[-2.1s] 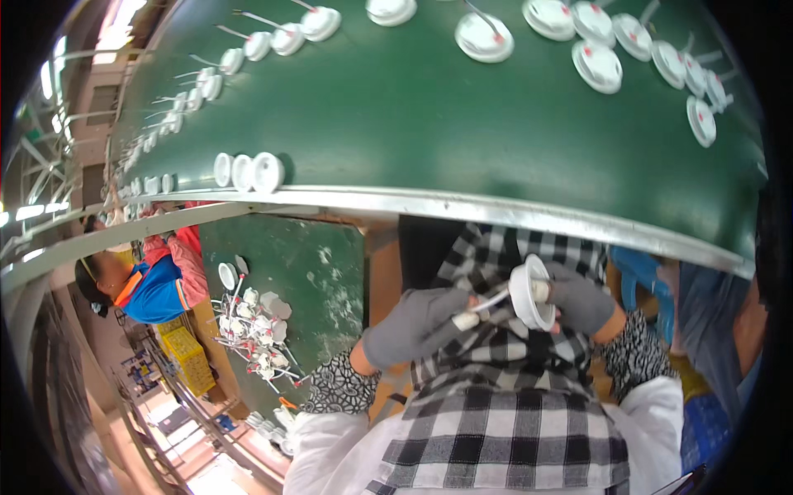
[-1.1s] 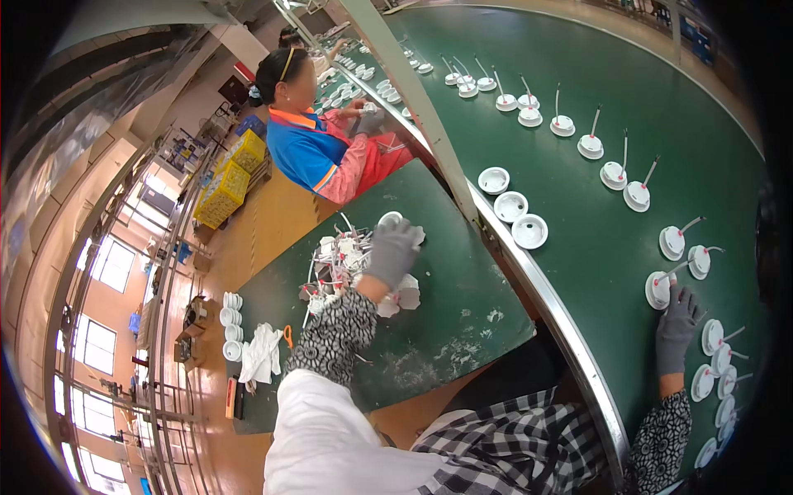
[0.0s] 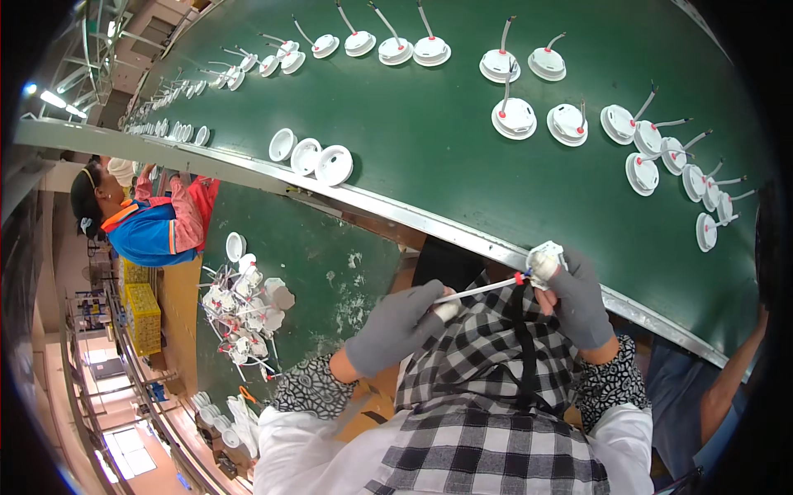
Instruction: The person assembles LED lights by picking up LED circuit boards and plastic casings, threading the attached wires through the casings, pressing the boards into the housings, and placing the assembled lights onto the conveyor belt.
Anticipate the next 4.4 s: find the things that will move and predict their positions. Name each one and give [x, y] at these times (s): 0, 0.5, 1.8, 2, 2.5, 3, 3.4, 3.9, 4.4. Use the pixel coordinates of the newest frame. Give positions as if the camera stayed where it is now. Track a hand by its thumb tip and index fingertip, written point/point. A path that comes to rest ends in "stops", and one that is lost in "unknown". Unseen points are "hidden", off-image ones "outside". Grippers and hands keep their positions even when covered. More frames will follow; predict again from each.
LED circuit board with wire: [544, 262] [557, 291] [592, 265] [622, 306] [587, 319] [518, 300] [517, 309] [516, 320] [536, 327]
white round plastic casing: [333, 165] [333, 165] [523, 313] [480, 288] [475, 286] [495, 305] [488, 321] [489, 325] [505, 333]
left hand: [453, 315]/[451, 309] [440, 348]/[435, 339] [515, 348]/[514, 279] [488, 318]/[470, 264] [482, 313]/[460, 262] [493, 337]/[481, 272] [480, 351]/[481, 284] [454, 328]/[470, 311] [464, 339]/[479, 328]
right hand: [536, 265]/[522, 272] [556, 281]/[549, 290] [563, 277]/[562, 274] [605, 323]/[602, 322] [558, 335]/[563, 324] [485, 336]/[508, 290] [469, 353]/[497, 280] [473, 363]/[504, 285] [487, 371]/[512, 290]

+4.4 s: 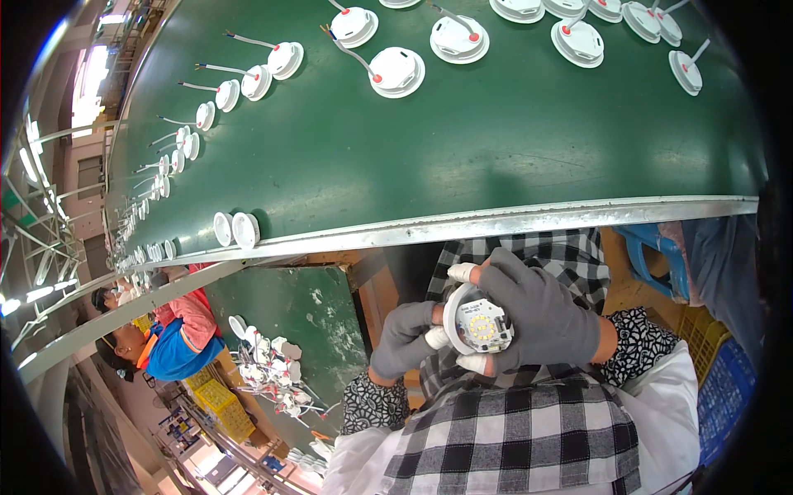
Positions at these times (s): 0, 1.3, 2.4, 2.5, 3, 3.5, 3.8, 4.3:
LED circuit board with wire: [483, 325] hidden [499, 351] [502, 353] [499, 350] [496, 354] [491, 345] [474, 318]
white round plastic casing: [476, 321] [514, 369] [504, 353] [505, 353] [503, 350] [502, 353] [493, 346] [474, 319]
left hand: [444, 335]/[455, 317] [468, 352]/[463, 363] [523, 396]/[499, 313] [524, 395]/[499, 311] [521, 395]/[495, 303] [517, 394]/[498, 305] [478, 340]/[484, 299] [461, 312]/[469, 285]
right hand: [471, 368]/[461, 272] [509, 396]/[508, 350] [539, 371]/[525, 365] [541, 369]/[526, 365] [534, 361]/[519, 354] [532, 361]/[513, 358] [515, 330]/[498, 309] [495, 321]/[491, 298]

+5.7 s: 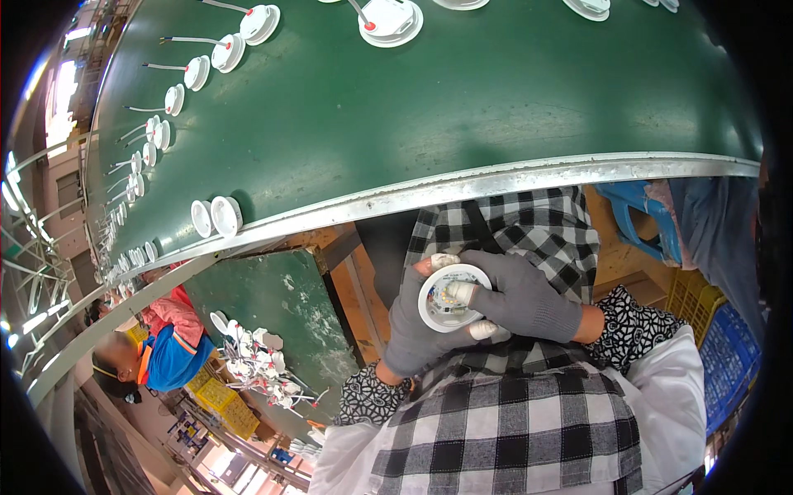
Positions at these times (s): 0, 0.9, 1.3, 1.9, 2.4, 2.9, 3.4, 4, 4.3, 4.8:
LED circuit board with wire: [452, 298] [456, 301] [450, 300] [363, 213] hidden hidden hidden hidden hidden hidden
white round plastic casing: [454, 298] [458, 301] [452, 299] [365, 210] [331, 20] stops
LED circuit board with wire: hidden hidden hidden hidden hidden hidden [306, 293] [460, 183] [468, 191] [504, 135]
white round plastic casing: [202, 218] [202, 218] [202, 218] [202, 218] [202, 218] [202, 218] [202, 218] [202, 218] [202, 218] [276, 219]
left hand: [495, 334]/[441, 262] [491, 341]/[451, 263] [484, 336]/[439, 262] [371, 232]/[350, 171] [373, 58]/[363, 32] [250, 323]/[242, 328] [315, 331]/[329, 316] [386, 288]/[373, 276] [385, 311]/[377, 301] [244, 202]/[245, 182]
right hand: [461, 293]/[451, 270] [456, 304]/[448, 276] [460, 302]/[445, 274] [450, 276]/[438, 251] [485, 243]/[484, 243] [413, 275]/[417, 273] [335, 290]/[331, 286] [451, 176]/[444, 199] [469, 178]/[469, 199] [500, 118]/[492, 137]

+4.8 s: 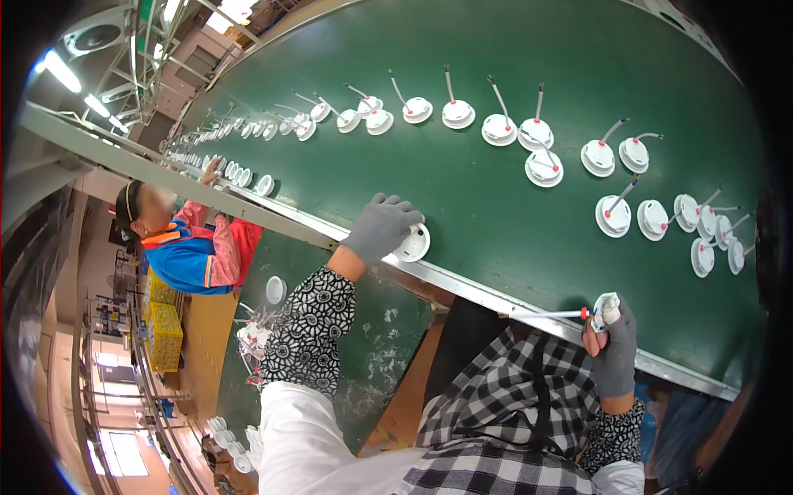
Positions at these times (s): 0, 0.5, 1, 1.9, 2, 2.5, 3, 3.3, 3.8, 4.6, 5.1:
LED circuit board with wire: [605, 311] [593, 330] [637, 341] [523, 359] [519, 358] [513, 365] [511, 378] [524, 381] [523, 391] [521, 407] [500, 422]
white round plastic casing: [454, 270] [553, 341] [514, 341] [511, 354] [510, 356] [513, 361] [513, 373] [515, 374] [525, 426] [520, 402] [512, 411]
left hand: [406, 232]/[419, 220] [533, 353]/[536, 317] [524, 372]/[508, 316] [511, 378]/[495, 331] [512, 378]/[495, 330] [481, 373]/[490, 350] [480, 378]/[488, 369] [486, 396]/[491, 384] [493, 409]/[485, 434] [505, 437]/[520, 383] [493, 464]/[510, 397]
right hand: [609, 301]/[598, 308] [576, 326]/[585, 319] [635, 348]/[621, 348] [520, 373]/[527, 359] [511, 375]/[529, 342] [501, 391]/[538, 329] [494, 407]/[539, 342] [518, 418]/[553, 344] [502, 463]/[514, 422] [509, 421]/[518, 377] [522, 441]/[513, 431]

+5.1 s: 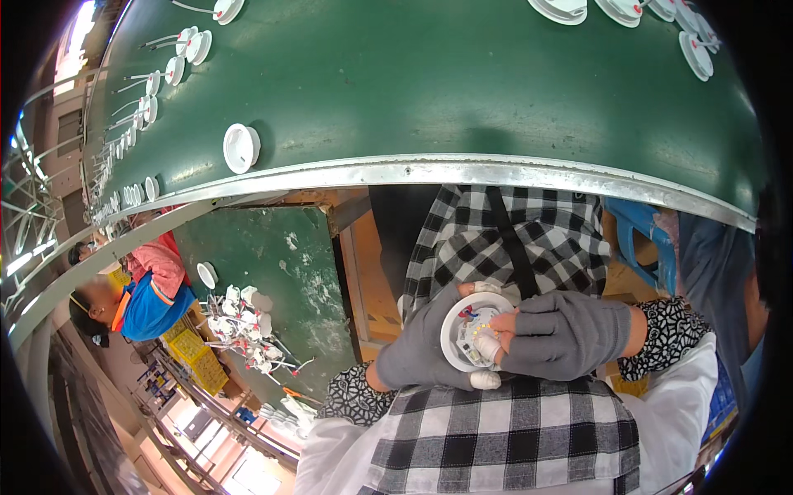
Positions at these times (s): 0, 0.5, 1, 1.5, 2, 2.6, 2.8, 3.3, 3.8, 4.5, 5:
LED circuit board with wire: [478, 334] [473, 328] [463, 321] [463, 305] [467, 306] [463, 306] [464, 308] hidden hidden hidden hidden
white round plastic casing: [478, 332] [475, 327] [464, 323] [464, 306] [469, 308] [465, 305] [465, 309] [450, 291] [322, 16] stops
white round plastic casing: [240, 147] [240, 147] [240, 147] [240, 147] [240, 147] [240, 147] [240, 147] [240, 147] [240, 147] [365, 101] [364, 105]
left hand: [489, 390]/[481, 289] [489, 385]/[474, 282] [460, 320]/[473, 287] [483, 350]/[465, 262] [490, 351]/[467, 266] [494, 344]/[455, 265] [494, 342]/[460, 270] [413, 286]/[427, 225] [284, 63]/[262, 26] [394, 113]/[356, 77] [285, 306]/[259, 287]
right hand: [517, 352]/[495, 351] [507, 348]/[484, 345] [491, 327]/[479, 275] [487, 306]/[471, 291] [484, 303]/[468, 279] [477, 306]/[466, 277] [476, 306]/[464, 284] [478, 277]/[459, 260] [500, 198]/[494, 199] [432, 216]/[423, 200] [447, 223]/[443, 216]

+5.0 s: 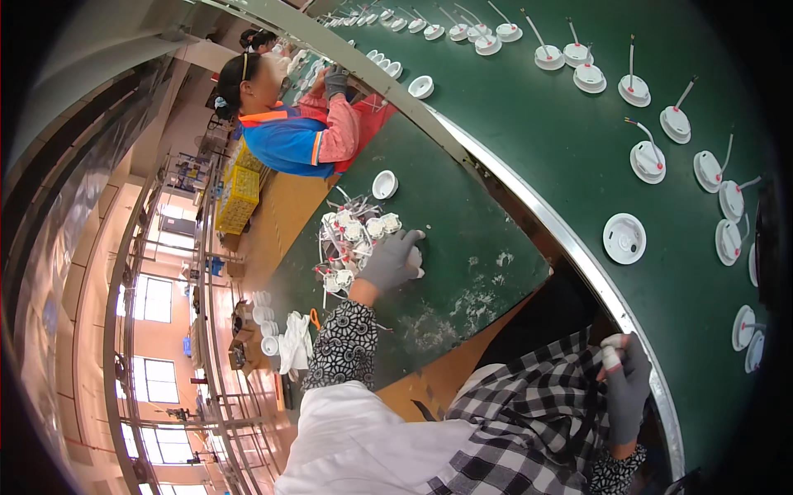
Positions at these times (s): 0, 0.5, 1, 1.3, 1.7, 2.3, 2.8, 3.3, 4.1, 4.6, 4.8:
white round plastic casing: [624, 239] [624, 239] [624, 239] [624, 239] [624, 239] [624, 239] [624, 239] [624, 239] [662, 329] [646, 394] [632, 397]
LED circuit board with wire: hidden hidden [686, 337] [690, 379] [654, 393] [669, 397] [676, 388] [726, 405] [674, 376] [697, 380] [685, 383]
LED circuit board with wire: hidden [400, 217] [710, 297] [616, 164] [603, 186] stops
left hand: [419, 270]/[419, 238] [398, 214]/[400, 206] [699, 301]/[705, 285] [618, 177]/[625, 153] [642, 398]/[619, 421] [596, 363]/[606, 351] [599, 347]/[603, 334] [590, 318]/[618, 309] [646, 328]/[651, 325] [616, 422]/[647, 365] [604, 428]/[642, 364]
right hand: [609, 353]/[607, 347] [593, 361]/[592, 359] [677, 344]/[679, 325] [690, 379]/[682, 370] [649, 394]/[637, 389] [673, 395]/[660, 388] [682, 388]/[667, 388] [720, 406]/[721, 390] [654, 355]/[677, 367] [689, 378]/[690, 369] [678, 383]/[681, 371]

